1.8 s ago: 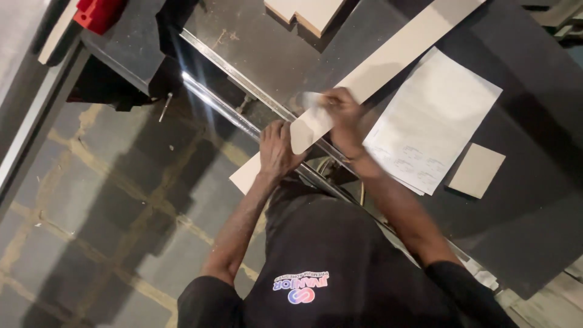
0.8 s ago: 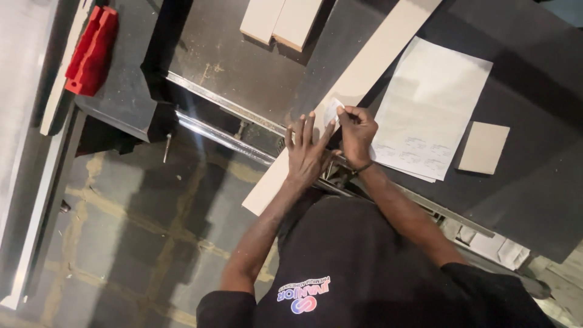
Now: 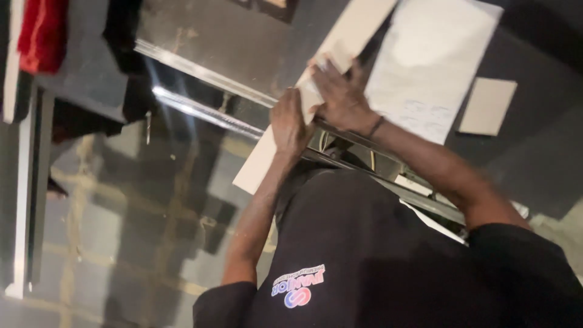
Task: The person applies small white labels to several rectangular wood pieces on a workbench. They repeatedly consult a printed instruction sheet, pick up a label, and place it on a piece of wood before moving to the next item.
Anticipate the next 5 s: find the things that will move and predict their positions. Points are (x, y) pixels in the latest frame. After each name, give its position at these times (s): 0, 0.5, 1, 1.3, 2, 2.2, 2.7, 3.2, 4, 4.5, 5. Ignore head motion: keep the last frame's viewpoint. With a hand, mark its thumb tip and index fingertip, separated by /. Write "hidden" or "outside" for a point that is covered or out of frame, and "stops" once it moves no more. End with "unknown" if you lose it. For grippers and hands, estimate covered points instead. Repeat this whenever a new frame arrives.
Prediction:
long beige wood strip: outside outside outside outside outside outside outside outside (332, 32) (317, 65) (314, 78)
small white label: hidden hidden hidden hidden (406, 104) (405, 101) (437, 147) (443, 170) (430, 140) (271, 84) (298, 76)
white label sheets: (433, 66) (433, 66) (437, 85) (450, 80) (446, 73) (447, 68) (438, 67) (428, 75) stops
left hand: (314, 115)/(295, 87) (332, 138)/(330, 123) (358, 139)/(352, 136) (363, 95)/(348, 107) (387, 99)/(381, 98) (392, 96)/(387, 93) (389, 90)/(381, 95) outside (311, 94)/(282, 66) (301, 117)/(278, 98) (315, 119)/(280, 90)
right hand: (309, 109)/(314, 72) (378, 139)/(391, 119) (394, 133)/(396, 131) (399, 132)/(402, 127) (394, 111)/(400, 100) (395, 109)/(400, 102) (443, 150)/(445, 148) (449, 175)/(451, 173) (431, 134)/(434, 132) (266, 76)/(270, 70) unknown

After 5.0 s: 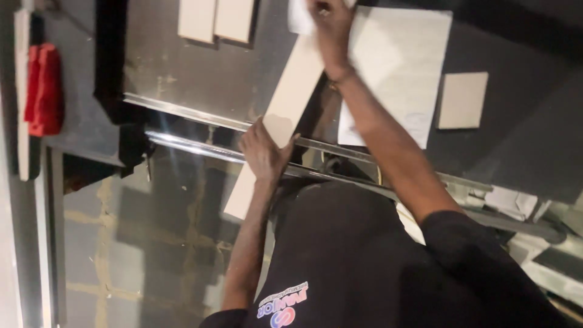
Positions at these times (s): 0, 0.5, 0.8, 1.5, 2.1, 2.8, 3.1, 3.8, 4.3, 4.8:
long beige wood strip: (290, 98) (296, 84) (294, 89) (290, 105) (295, 99) stops
long beige wood strip: (234, 20) (234, 20) (234, 20) (234, 20) (234, 20) (234, 20) (234, 20) (234, 20) (234, 20) outside
small white label: (268, 102) (292, 92) (289, 96) stops
small white label: hidden hidden hidden hidden (355, 132) (355, 135) (348, 131) (353, 127) (403, 143) (432, 147)
white label sheets: (394, 78) (394, 78) (394, 78) (394, 78) (391, 102) (396, 95) (398, 86) (404, 81) (399, 75) (395, 80)
left hand: (297, 136)/(259, 115) (305, 127)/(288, 100) (302, 130)/(278, 106) (295, 147)/(270, 128) (326, 163)/(315, 151) (352, 136)/(346, 124) (353, 133)/(347, 122) (348, 123)/(354, 120) (348, 115)/(345, 121) outside

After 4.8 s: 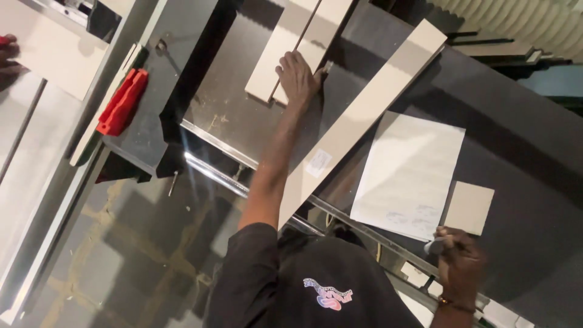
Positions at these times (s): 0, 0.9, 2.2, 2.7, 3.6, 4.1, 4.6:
long beige wood strip: (314, 41) (302, 80) (324, 151) (328, 153) (334, 151) (335, 152) (349, 136)
long beige wood strip: (283, 44) (283, 44) (283, 44) (283, 44) (283, 44) (283, 44) (295, 10)
small white label: (434, 245) (416, 237) (278, 161) (357, 120) (313, 166) (317, 161) (324, 211)
left hand: (327, 65)/(296, 48) (295, 124)/(269, 103) (299, 203)/(281, 177) (307, 203)/(285, 171) (319, 194)/(308, 165) (316, 198)/(299, 166) (312, 43)/(268, 23)
right hand: (447, 238)/(448, 236) (422, 231)/(423, 230) (281, 153)/(282, 150) (366, 114)/(367, 112) (329, 172)/(331, 156) (309, 194)/(306, 170) (379, 228)/(382, 217)

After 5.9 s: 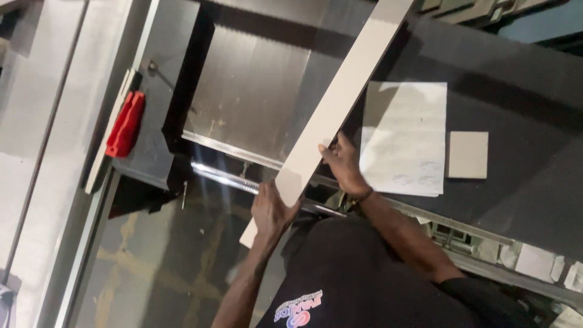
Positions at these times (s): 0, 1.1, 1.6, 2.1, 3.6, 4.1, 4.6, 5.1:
long beige wood strip: hidden (352, 151) (345, 140) (323, 136) (292, 135) (295, 132) (301, 116) (293, 77)
long beige wood strip: (332, 109) (317, 111) (318, 133) hidden hidden hidden hidden hidden
small beige wood block: (468, 155) (468, 155) (468, 155) (468, 155) (463, 153) (498, 167) stops
left hand: (301, 197)/(276, 178) (286, 197)/(262, 175) (290, 199)/(267, 179) (288, 207)/(269, 187) (240, 248)/(261, 226) (252, 243)/(263, 227) (267, 239)/(276, 226) (267, 189)/(275, 178)
right hand: (319, 146)/(322, 133) (343, 173)/(322, 159) (336, 161)/(313, 152) (334, 154)/(340, 126) (437, 159)/(462, 138) (387, 163)/(398, 143) (290, 152)/(301, 127) (294, 103)/(305, 87)

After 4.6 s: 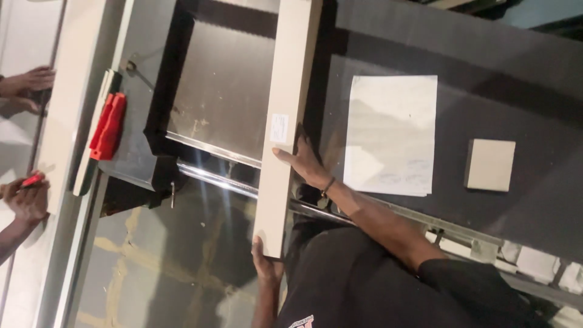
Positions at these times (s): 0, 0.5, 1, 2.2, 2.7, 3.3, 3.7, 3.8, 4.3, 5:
long beige wood strip: (283, 114) (273, 75) outside outside stops
white label sheets: (391, 135) (391, 135) (391, 135) (391, 135) (391, 135) (389, 134) (369, 132) (369, 131) (374, 131) (360, 125)
small beige wood block: (490, 165) (490, 165) (490, 165) (490, 165) (490, 165) (487, 164) (432, 168) (453, 165) (444, 161) (461, 145)
left hand: (254, 238)/(265, 225) (251, 190)/(261, 177) (248, 37)/(266, 33) outside (293, 65)/(297, 49) (356, 193)/(358, 165) (332, 187)/(333, 161) (330, 187)/(331, 160) (341, 187)/(340, 158) (306, 173)/(298, 156)
right hand: (272, 152)/(286, 124) (274, 102)/(289, 82) (305, 97)/(325, 72) (329, 124)/(342, 104) (308, 100)/(320, 78) (456, 169)/(509, 159) (412, 175)/(452, 165) (424, 172)/(466, 166) (418, 169)/(457, 161) (435, 153)/(473, 144)

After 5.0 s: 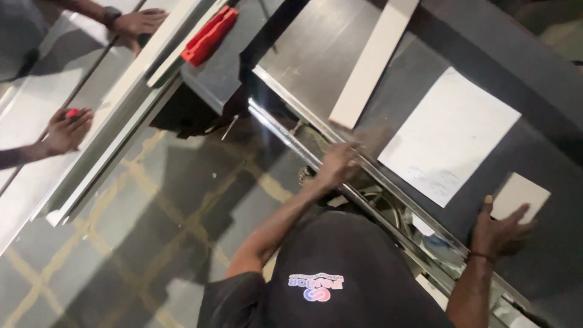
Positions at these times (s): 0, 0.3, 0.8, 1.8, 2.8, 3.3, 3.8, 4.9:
long beige wood strip: (375, 56) (378, 50) (394, 9) outside hidden hidden hidden hidden
left hand: (362, 163)/(365, 144) (357, 133)/(342, 108) (365, 100)/(337, 82) outside unknown
right hand: (488, 198)/(529, 204) (489, 200)/(529, 204) (480, 190)/(515, 198) (479, 199)/(510, 204) (501, 210)/(527, 208) (502, 203)/(526, 206) (498, 212)/(521, 217) (499, 207)/(521, 213)

